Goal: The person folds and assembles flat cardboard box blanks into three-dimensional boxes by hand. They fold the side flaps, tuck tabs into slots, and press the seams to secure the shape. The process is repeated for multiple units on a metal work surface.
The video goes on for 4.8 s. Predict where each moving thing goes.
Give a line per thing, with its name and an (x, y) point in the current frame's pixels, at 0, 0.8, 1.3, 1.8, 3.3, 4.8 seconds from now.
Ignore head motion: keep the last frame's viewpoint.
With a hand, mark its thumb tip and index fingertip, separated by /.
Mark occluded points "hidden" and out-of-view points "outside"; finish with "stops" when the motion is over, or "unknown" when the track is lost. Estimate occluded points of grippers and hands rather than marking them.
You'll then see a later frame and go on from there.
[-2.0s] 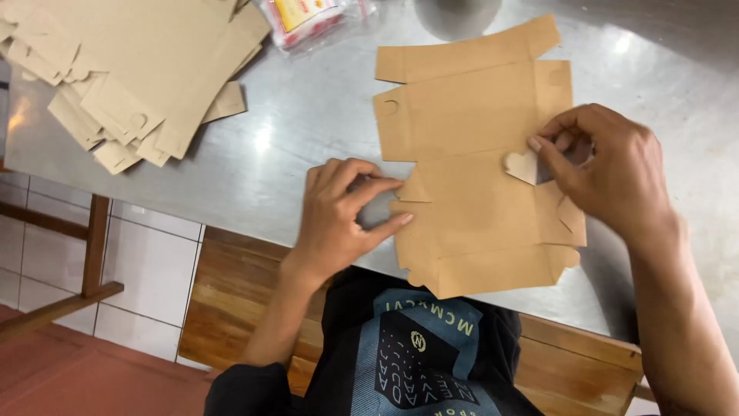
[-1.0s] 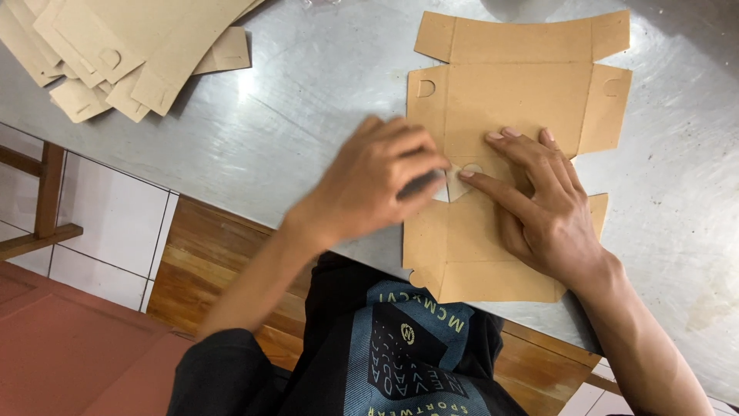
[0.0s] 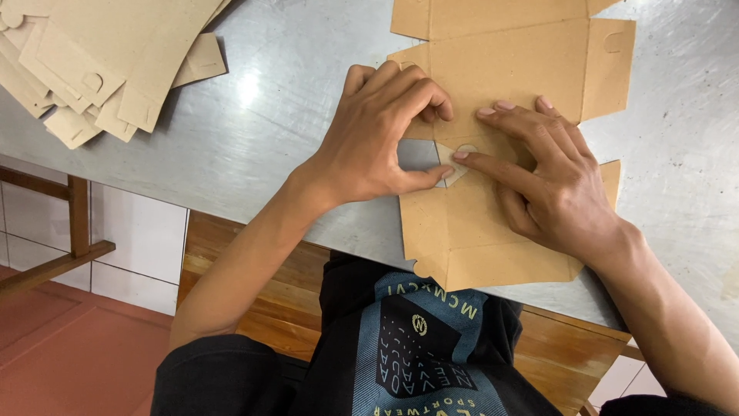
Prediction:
left hand: (453, 171)/(441, 123) (444, 154)/(444, 122) (459, 179)/(448, 122) (451, 170)/(450, 120) (459, 188)/(452, 124) (456, 177)/(454, 128)
right hand: (501, 158)/(463, 154) (507, 162)/(464, 155) (508, 163)/(464, 155) (510, 161)/(466, 152) stops

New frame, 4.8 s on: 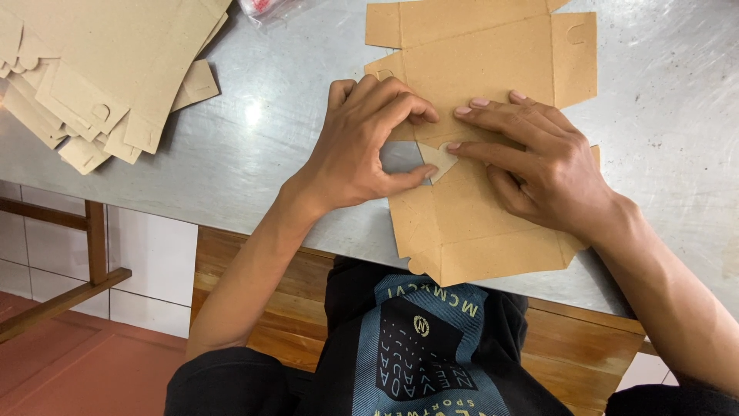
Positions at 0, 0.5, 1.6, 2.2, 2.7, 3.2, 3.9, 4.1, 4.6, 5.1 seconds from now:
brown cardboard box blank: (487, 136) (487, 137) (493, 135) (521, 167) (524, 125) (499, 138) (496, 130) (501, 131) (501, 138) (516, 134)
left hand: (437, 173)/(429, 127) (434, 169)/(430, 127) (422, 170)/(438, 140) (431, 162)/(421, 162) (404, 159)/(358, 168) (453, 151)/(441, 135) (517, 145)/(529, 28) (519, 151)/(537, 40) (517, 161)/(543, 48) (512, 164)/(559, 56)
right hand: (490, 150)/(452, 149) (492, 148)/(453, 149) (539, 131)/(515, 112) (673, 112)/(609, 127) (642, 158)/(658, 183) (562, 146)/(568, 140) (603, 91)/(604, 63) (587, 99)/(595, 82) (608, 91)/(643, 35) (644, 75)/(643, 27)

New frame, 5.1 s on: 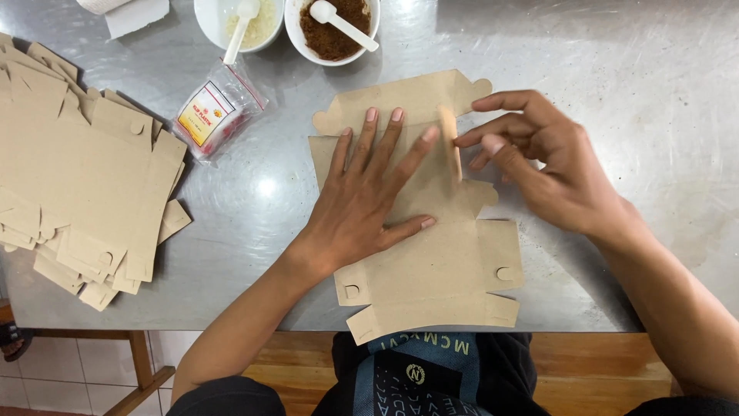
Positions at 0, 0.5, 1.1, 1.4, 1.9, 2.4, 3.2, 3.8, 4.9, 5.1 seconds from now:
right hand: (485, 146)/(474, 109) (458, 181)/(477, 64) (442, 143)/(480, 31) (440, 116)/(472, 46) (446, 177)/(488, 31) (448, 181)/(486, 34) (444, 115)/(488, 36) (437, 137)/(481, 38) (445, 158)/(489, 39) (441, 138)/(487, 38)

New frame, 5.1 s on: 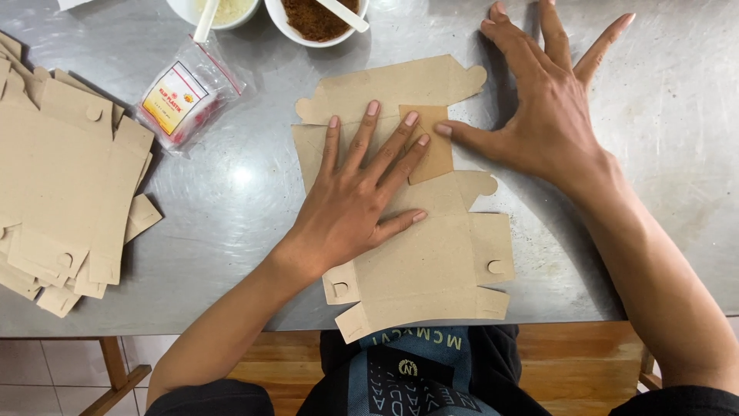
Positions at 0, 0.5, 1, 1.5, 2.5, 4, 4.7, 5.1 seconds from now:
brown cardboard box blank: (404, 196) (407, 196) (407, 199) (404, 199) (405, 200) (396, 227) (400, 201) (399, 198)
left hand: (430, 215)/(430, 136) (430, 214)/(430, 137) (430, 215)/(431, 137) (429, 215)/(430, 138) (428, 216)/(429, 139) (322, 149)/(324, 138) (335, 129)/(326, 92) (348, 161)/(335, 89)
right hand: (436, 129)/(485, 23) (436, 93)/(482, 23) (440, 151)/(487, 19) (449, 175)/(484, 22) (437, 110)/(478, 37) (377, 151)/(346, 115) (380, 156)/(362, 140) (383, 153)/(363, 137)

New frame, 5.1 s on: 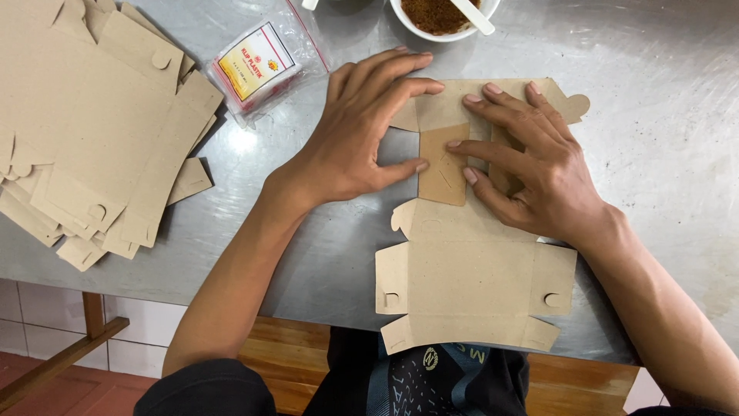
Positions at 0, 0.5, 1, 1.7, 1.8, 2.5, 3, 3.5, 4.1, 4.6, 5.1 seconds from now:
left hand: (428, 166)/(440, 90) (428, 202)/(448, 95) (432, 163)/(447, 86) (436, 201)/(451, 91) (435, 203)/(450, 90) (427, 148)/(446, 82) (437, 171)/(449, 90) (433, 196)/(452, 92) (421, 150)/(448, 87) (432, 157)/(447, 89) (434, 195)/(450, 89)

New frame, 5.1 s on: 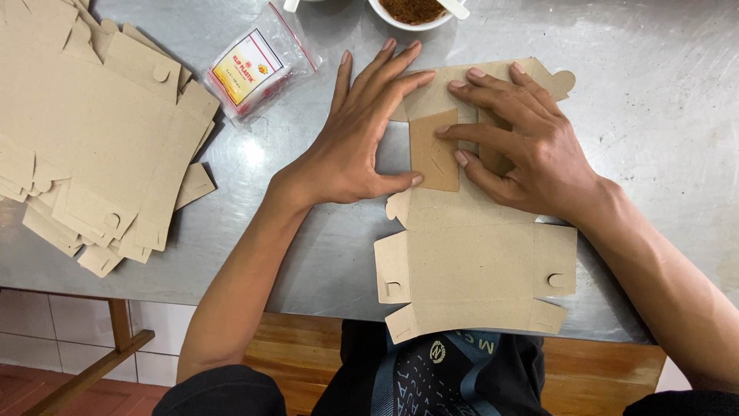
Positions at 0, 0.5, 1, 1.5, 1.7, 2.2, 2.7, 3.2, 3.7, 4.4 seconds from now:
left hand: (429, 181)/(434, 75) (420, 145)/(432, 74) (412, 116)/(423, 71) (419, 152)/(429, 75) (423, 169)/(431, 78) (419, 151)/(430, 74) (413, 118)/(422, 71) (422, 162)/(426, 76) (424, 176)/(430, 79) (417, 120)/(420, 75)

